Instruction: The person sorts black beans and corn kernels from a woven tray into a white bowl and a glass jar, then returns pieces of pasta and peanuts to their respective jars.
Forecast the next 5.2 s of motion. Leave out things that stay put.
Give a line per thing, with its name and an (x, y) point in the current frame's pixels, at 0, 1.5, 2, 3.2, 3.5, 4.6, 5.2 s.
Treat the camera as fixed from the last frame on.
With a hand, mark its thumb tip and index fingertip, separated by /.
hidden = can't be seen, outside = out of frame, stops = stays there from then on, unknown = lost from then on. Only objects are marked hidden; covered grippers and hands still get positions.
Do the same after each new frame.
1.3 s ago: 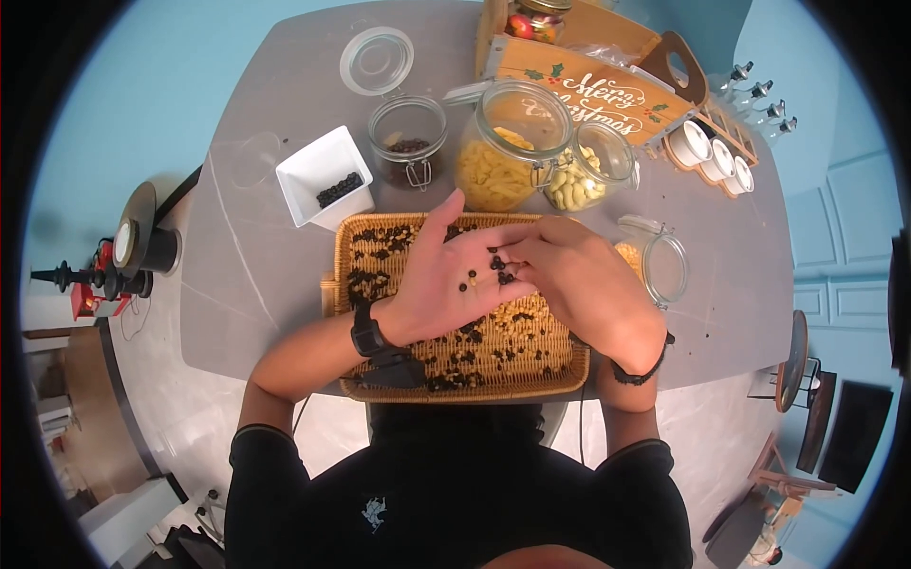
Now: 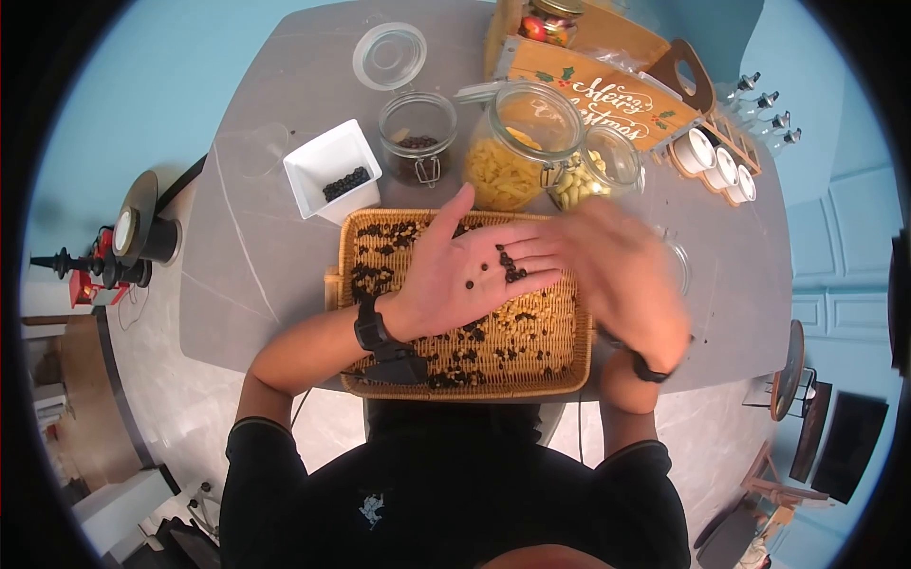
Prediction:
handful of black beans: (508, 267) (491, 271) (292, 144) (298, 144) (292, 123) hidden hidden
left hand: (462, 176)/(559, 228) (516, 252)/(539, 209) (293, 116)/(283, 71) (248, 95)/(263, 105) (242, 98)/(268, 92) (310, 98)/(299, 18) (236, 86)/(278, 42)
right hand: (575, 256)/(557, 232) (685, 277)/(704, 236) (668, 281)/(688, 235) (660, 287)/(681, 235) (658, 288)/(678, 236) (653, 289)/(672, 235) (633, 312)/(649, 256)

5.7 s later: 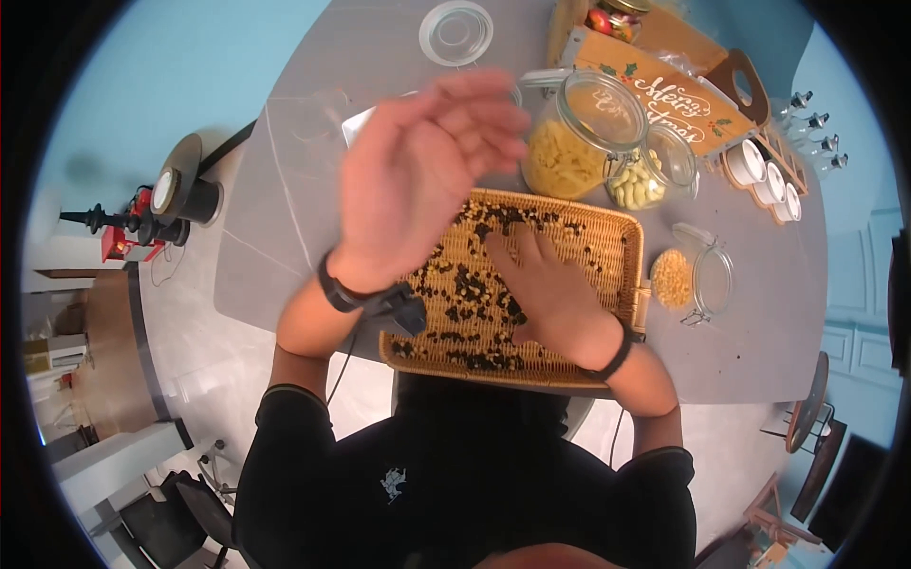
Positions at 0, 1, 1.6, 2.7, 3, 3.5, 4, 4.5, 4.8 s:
handful of black beans mixed with corn kernels: hidden hidden (563, 253) (566, 257) (559, 253) (556, 239) (559, 241) (560, 243) (535, 254)
left hand: (410, 93)/(505, 80) (524, 158)/(548, 184) (548, 180)/(608, 218) (560, 190)/(607, 223) (572, 232)/(599, 234) (542, 185)/(601, 208) (539, 178)/(603, 205) stops
right hand: (524, 326)/(501, 248) (532, 285)/(523, 284) (600, 272)/(570, 225) (595, 255)/(575, 229) (588, 245)/(578, 224) (608, 214)/(594, 167) (588, 260)/(583, 224) (578, 261)/(568, 230) (555, 265)/(550, 245)

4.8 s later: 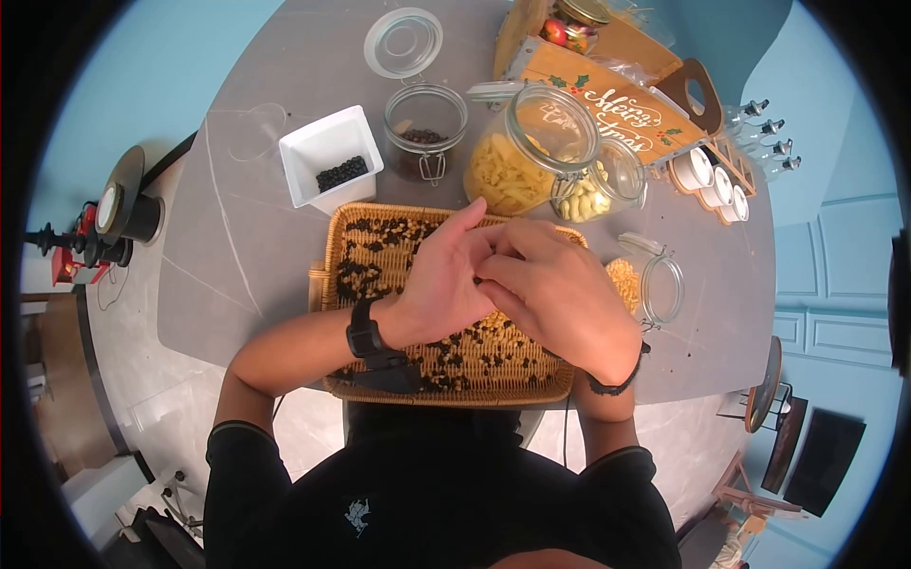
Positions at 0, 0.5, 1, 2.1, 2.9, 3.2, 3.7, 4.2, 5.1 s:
handful of black beans mixed with corn kernels: (478, 280) (512, 269) (505, 263) (511, 270) (504, 275) (507, 276) (506, 276) (502, 272) (510, 281)
right hand: (500, 292)/(495, 273) (556, 274)/(551, 252) (513, 280)/(519, 256) (555, 276)/(556, 254) (525, 296)/(518, 267) (525, 296)/(523, 271) (541, 285)/(534, 267) (568, 288)/(550, 248) (638, 298)/(632, 271)

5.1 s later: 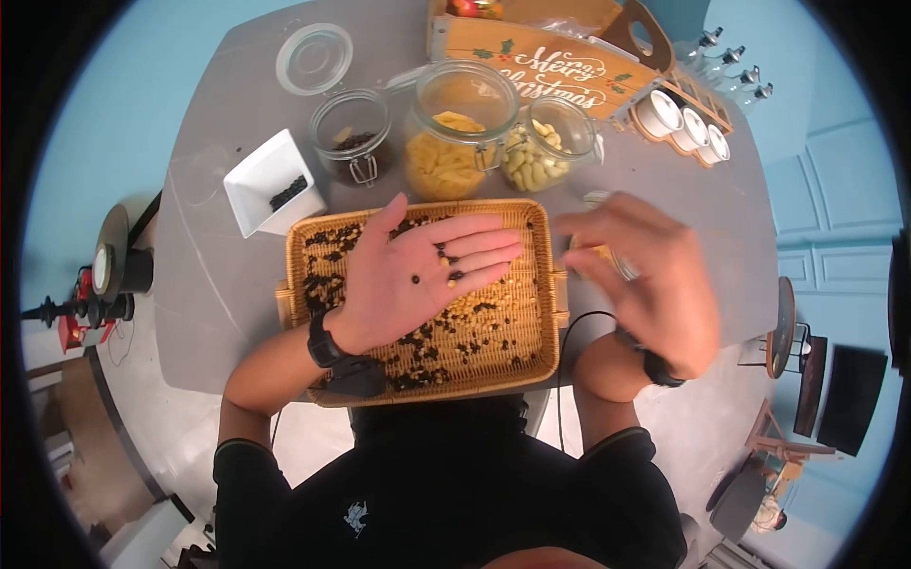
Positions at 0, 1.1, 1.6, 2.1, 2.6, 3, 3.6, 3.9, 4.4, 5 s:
handful of black beans mixed with corn kernels: (448, 266) (429, 273) (414, 284) (431, 278) (446, 274) (443, 273) (272, 176) (208, 157) (206, 158) hidden
left hand: (391, 182)/(500, 221) (389, 188)/(491, 228) (392, 196)/(480, 230) (394, 188)/(501, 225) (440, 214)/(498, 235) (454, 226)/(484, 221) (222, 160)/(257, 110) (158, 152)/(186, 111) (155, 151)/(189, 113) (149, 160)/(184, 105)
right hand: (588, 258)/(570, 230) (465, 290)/(450, 275) (435, 291)/(427, 273) (429, 304)/(419, 287) (688, 232)/(692, 223) (712, 240)/(721, 224) (664, 285)/(687, 246) (644, 293)/(669, 248) (635, 306)/(661, 259) (614, 313)/(636, 260)

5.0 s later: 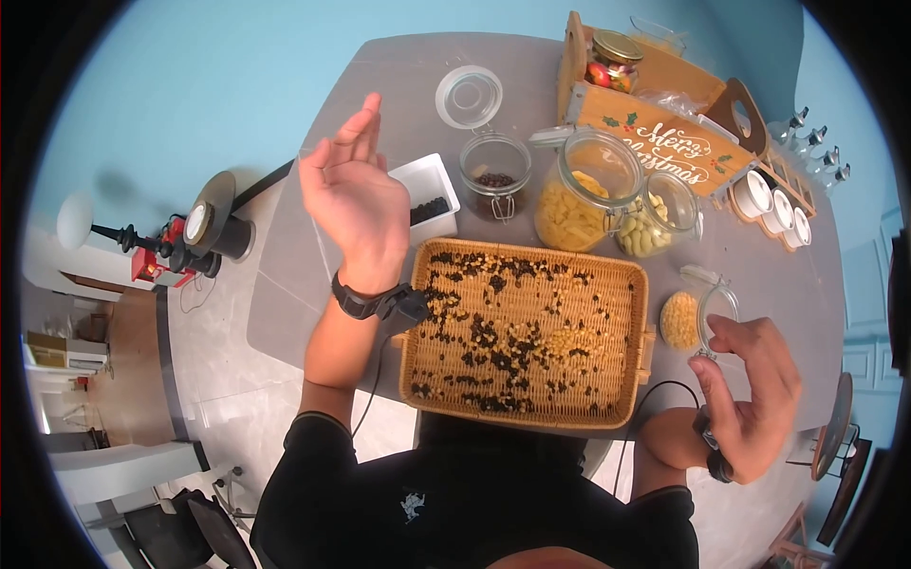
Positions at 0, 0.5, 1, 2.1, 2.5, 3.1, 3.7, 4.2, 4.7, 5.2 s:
handful of yellow corn kernels: hidden hidden hidden hidden (560, 284) (538, 257) (531, 249) (531, 250) (528, 252) (540, 259)
left hand: (323, 142)/(364, 106) (540, 271)/(517, 274) (534, 261)/(525, 258) (567, 248)/(595, 268) (565, 241)/(601, 270) (545, 236)/(571, 238) (532, 225)/(552, 223) (529, 223)/(548, 222) (529, 225)/(549, 221) (536, 229)/(560, 230)
right hand: (694, 366)/(717, 324) (573, 361)/(562, 309) (559, 340)/(553, 326) (582, 305)/(573, 288) (597, 303)/(584, 277) (554, 343)/(546, 325) (550, 320)/(545, 321) (549, 312)/(547, 313) (558, 308)/(553, 300) (569, 280)/(563, 261)

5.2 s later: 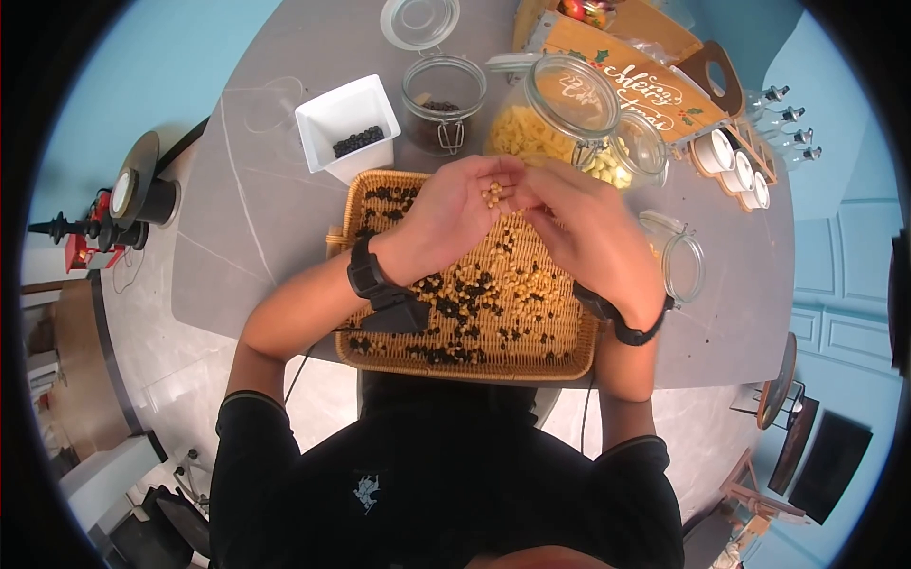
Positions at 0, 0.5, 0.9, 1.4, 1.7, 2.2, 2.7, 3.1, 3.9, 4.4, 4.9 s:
handful of yellow corn kernels: (494, 193) (493, 199) (494, 201) (495, 203) (496, 205) (497, 206) (508, 220) (516, 228) (518, 239) (509, 240) (506, 243)
right hand: (533, 217)/(529, 194) (535, 310)/(527, 265) (525, 308)/(516, 273) (533, 290)/(517, 281) (531, 291)/(520, 280) (530, 293)/(527, 285) (545, 243)/(538, 226) (550, 236)/(529, 210) (533, 249)/(523, 218) (519, 253)/(507, 218) (522, 281)/(498, 215)

